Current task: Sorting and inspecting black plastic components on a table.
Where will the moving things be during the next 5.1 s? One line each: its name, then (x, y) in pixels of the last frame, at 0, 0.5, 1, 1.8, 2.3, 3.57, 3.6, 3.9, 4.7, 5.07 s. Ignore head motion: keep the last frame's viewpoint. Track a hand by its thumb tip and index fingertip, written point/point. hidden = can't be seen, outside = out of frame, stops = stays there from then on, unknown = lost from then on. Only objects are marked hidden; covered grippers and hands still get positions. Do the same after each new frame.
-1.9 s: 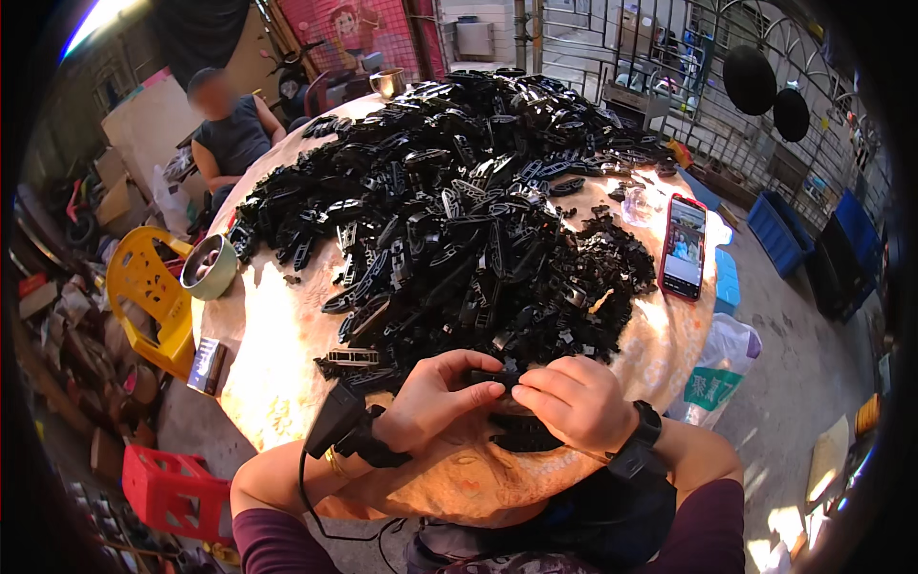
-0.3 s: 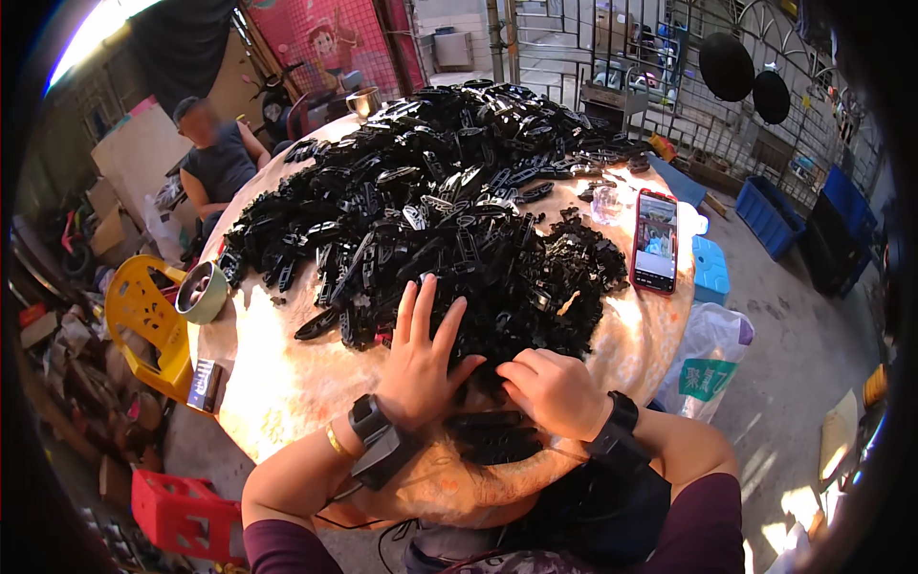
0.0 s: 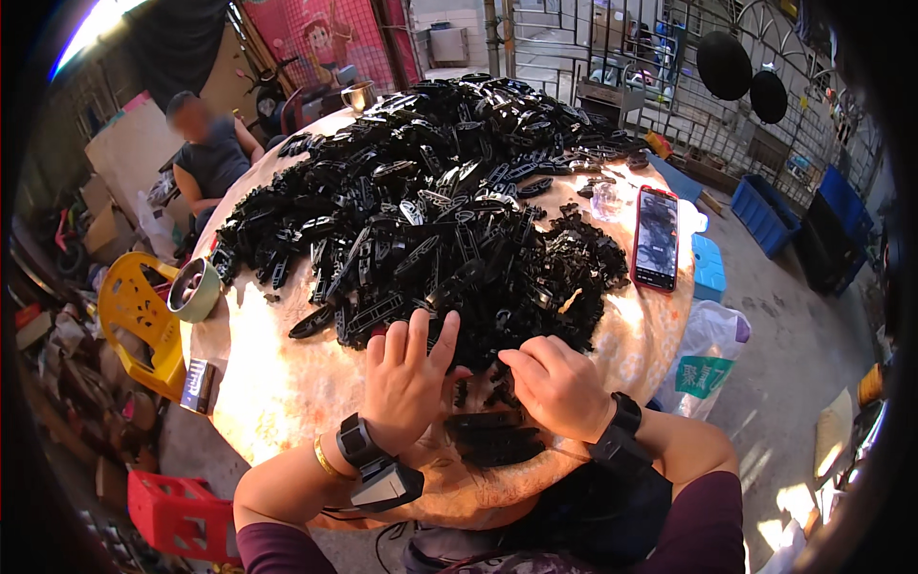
black oblong plastic component: hidden (463, 377) (488, 371) (477, 379) (482, 388) (467, 429) (467, 429) (467, 429) hidden hidden
left hand: (460, 373)/(454, 317) (474, 401)/(474, 345) (497, 398)/(479, 362) (490, 396)/(488, 368) (483, 403)/(481, 372) (403, 358)/(419, 330) (406, 354)/(419, 327) (413, 359)/(418, 327) (490, 392)/(489, 365) (481, 384)/(481, 361)
right hand: (518, 375)/(508, 355) (526, 367)/(515, 349) (508, 389)/(515, 371) (503, 385)/(508, 375) (508, 397)/(507, 371) (522, 395)/(513, 379) (521, 395)/(512, 378) (527, 385)/(515, 370) (502, 382)/(506, 376) (505, 391)/(499, 381)

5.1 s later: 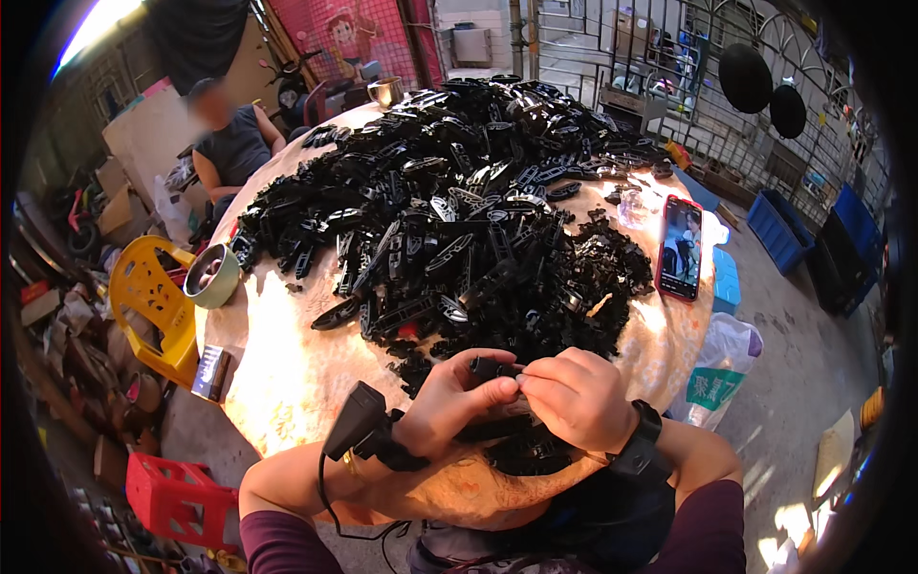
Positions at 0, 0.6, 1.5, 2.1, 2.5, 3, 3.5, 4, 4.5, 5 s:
black oblong plastic component: (496, 370) (504, 399) hidden hidden hidden hidden hidden (532, 399) stops
left hand: (508, 384)/(507, 360) (519, 411)/(524, 362) (532, 453)/(553, 418) (531, 451)/(549, 421) (530, 452)/(548, 422) (530, 453)/(548, 423) (536, 444)/(538, 398) (509, 302)/(501, 259) (492, 313)/(505, 276) (508, 379)/(516, 357)
right hand: (532, 391)/(528, 381) (539, 409)/(541, 370) (640, 491)/(646, 484) (640, 490)/(645, 484) (639, 493)/(644, 487) (639, 497)/(644, 491) (640, 500)/(645, 494) (640, 495)/(645, 489) (645, 494)/(649, 489) (706, 411)/(712, 401)

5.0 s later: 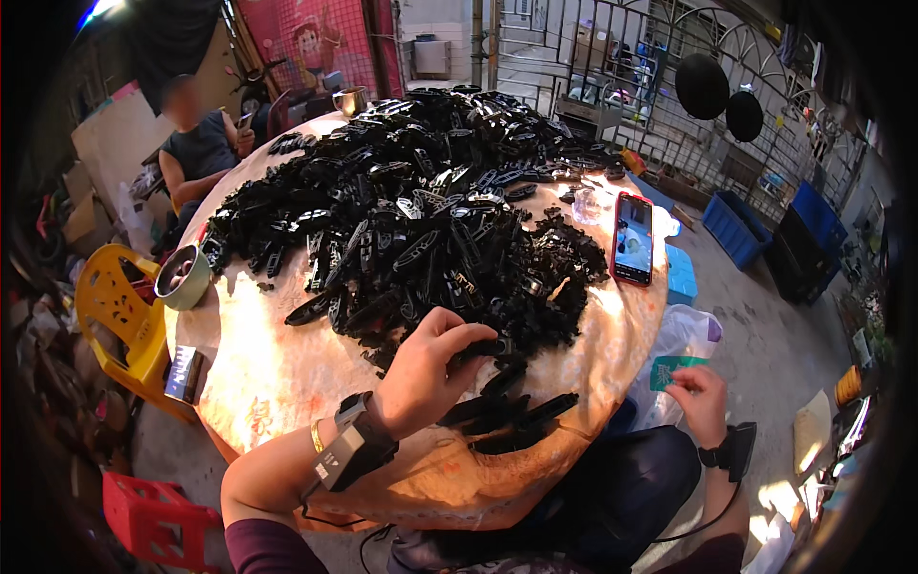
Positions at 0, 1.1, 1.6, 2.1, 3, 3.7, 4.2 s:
black oblong plastic component: (503, 380) hidden hidden hidden (500, 399) hidden hidden
black oblong plastic component: (483, 349) (479, 364) (476, 365) (487, 380) (485, 411) hidden hidden
left hand: (479, 362)/(485, 339) (495, 380)/(493, 354) (468, 343)/(491, 341) (489, 364)/(493, 365) (466, 434)/(482, 394) (396, 330)/(424, 296) (435, 335)/(425, 305)
right hand: (671, 388)/(675, 379) (508, 366)/(511, 350) (508, 365)/(508, 348) (518, 381)/(509, 364) (525, 413)/(512, 369) (531, 388)/(525, 367) (513, 376)/(507, 367)

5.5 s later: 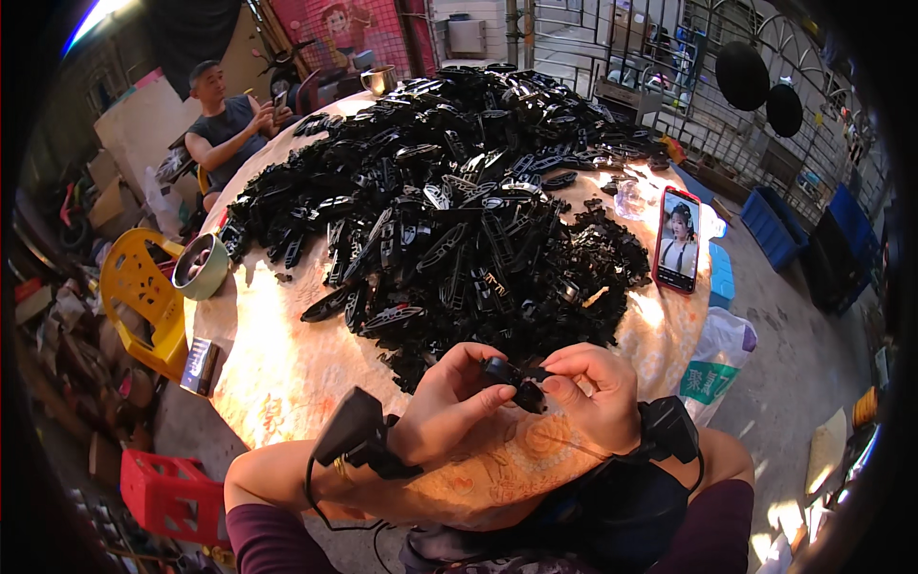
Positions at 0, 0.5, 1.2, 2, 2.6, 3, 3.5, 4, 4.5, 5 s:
black oblong plastic component: (514, 382) (511, 418) (547, 418) (548, 459) stops
black oblong plastic component: (393, 319) (393, 319) (393, 319) (465, 326) (498, 379) (496, 377) (512, 396) (517, 431) stops
black oblong plastic component: hidden hidden hidden hidden hidden hidden hidden hidden (449, 340) (497, 373)
left hand: (507, 390)/(501, 358) (517, 398)/(528, 397) (514, 419)/(517, 368) (448, 322)/(456, 296) (506, 397)/(509, 367) (509, 389)/(512, 362) (482, 362)/(471, 318) (365, 288)/(351, 273) (458, 347)/(468, 320) (495, 389)/(504, 360)
right hand: (543, 386)/(550, 375) (533, 424)/(531, 408) (548, 428)/(545, 401) (553, 362)/(552, 348) (527, 389)/(535, 382) (531, 406)/(525, 395) (530, 407)/(533, 381) (538, 385)/(527, 369) (530, 375)/(531, 366) (520, 381)/(530, 364)

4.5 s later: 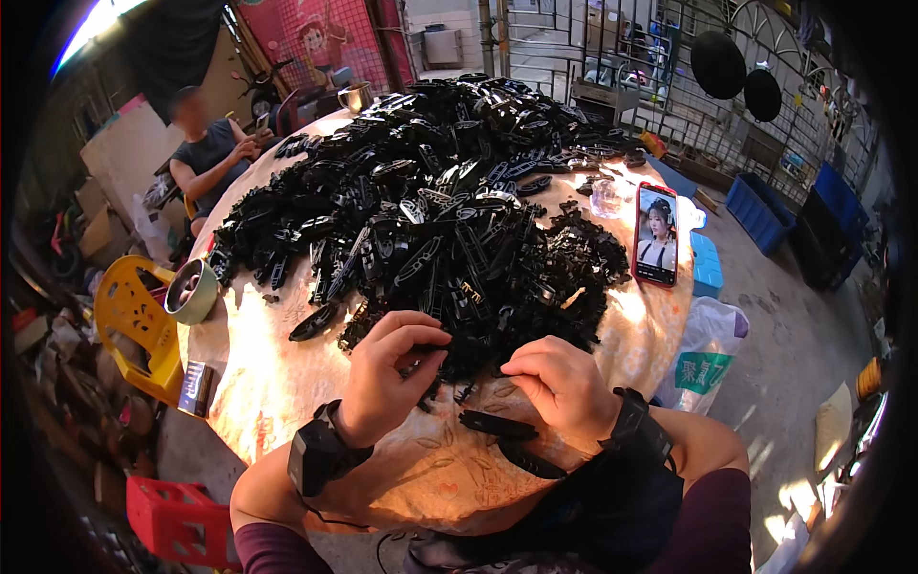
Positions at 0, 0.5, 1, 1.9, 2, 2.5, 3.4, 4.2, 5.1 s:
black oblong plastic component: (426, 349) (472, 378) (469, 378) (494, 419) (493, 418) (491, 446) stops
black oblong plastic component: (314, 323) (314, 323) (314, 323) (316, 316) (318, 316) (419, 321) (492, 399) (477, 387) (498, 420)
left hand: (439, 356)/(446, 329) (479, 394)/(486, 365) (484, 393)/(487, 364) (327, 323)/(312, 295) (324, 331)/(310, 304) (424, 360)/(411, 293) (486, 409)/(485, 382) (488, 403)/(485, 376) (338, 314)/(328, 291)
right hand: (512, 378)/(510, 369) (502, 384)/(509, 367) (502, 389)/(504, 376) (509, 423)/(511, 404) (511, 424)/(513, 405) (542, 371)/(537, 364) (522, 367)/(520, 355) (511, 404)/(502, 392) (519, 426)/(519, 411)

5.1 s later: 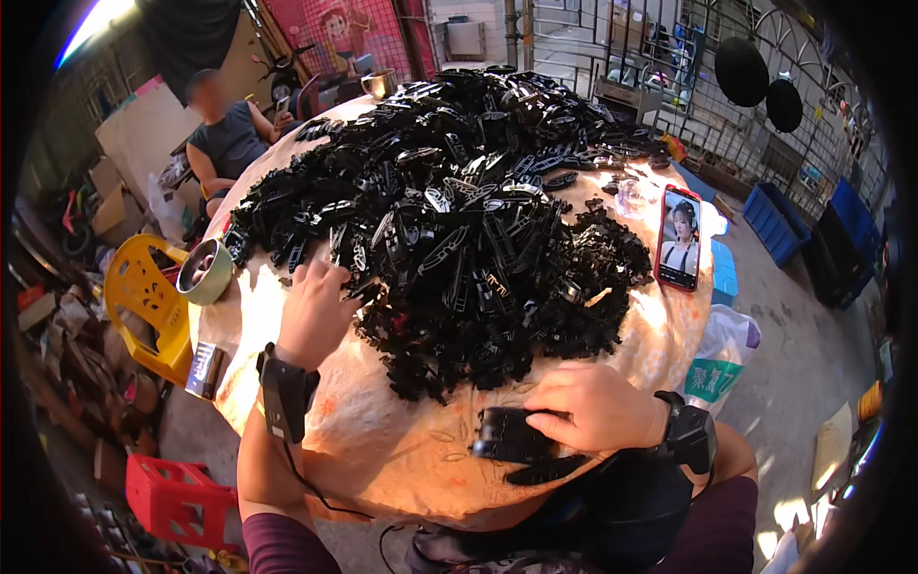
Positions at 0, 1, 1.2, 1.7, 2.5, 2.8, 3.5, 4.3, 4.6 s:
red lighter: (400, 320) (400, 320) (400, 320) (400, 320) (400, 320) (371, 313) (307, 295) (228, 351) (228, 351)
black oblong plastic component: (545, 471) (545, 471) (545, 471) (545, 471) (545, 471) (545, 471) (532, 496) (610, 487) hidden
black oblong plastic component: (509, 452) (509, 452) (509, 452) (509, 452) (509, 452) (509, 452) (504, 476) (605, 476) hidden
black oblong plastic component: (509, 435) (509, 435) (509, 435) (509, 435) (509, 435) (509, 435) (559, 454) (605, 468) hidden
black oblong plastic component: (514, 418) (517, 426) (517, 426) (517, 426) (517, 426) (517, 426) (504, 430) (602, 461) hidden
black oblong plastic component: (361, 293) (491, 384) (487, 376) (488, 375) (496, 389) (516, 412) (496, 417) (613, 462) hidden
left hand: (353, 304)/(344, 280) (500, 405)/(501, 376) (494, 398)/(496, 371) (492, 391)/(494, 365) (494, 412)/(490, 347) (397, 316)/(384, 312) (300, 302)/(294, 296) (541, 362)/(505, 273) (572, 345)/(565, 291)
right hand: (534, 424)/(534, 409) (519, 390)/(531, 376) (519, 385)/(521, 380) (525, 394)/(523, 383) (521, 410)/(525, 383) (531, 417)/(540, 404) (505, 507)/(475, 441) (593, 512)/(594, 484) (616, 428)/(635, 408)

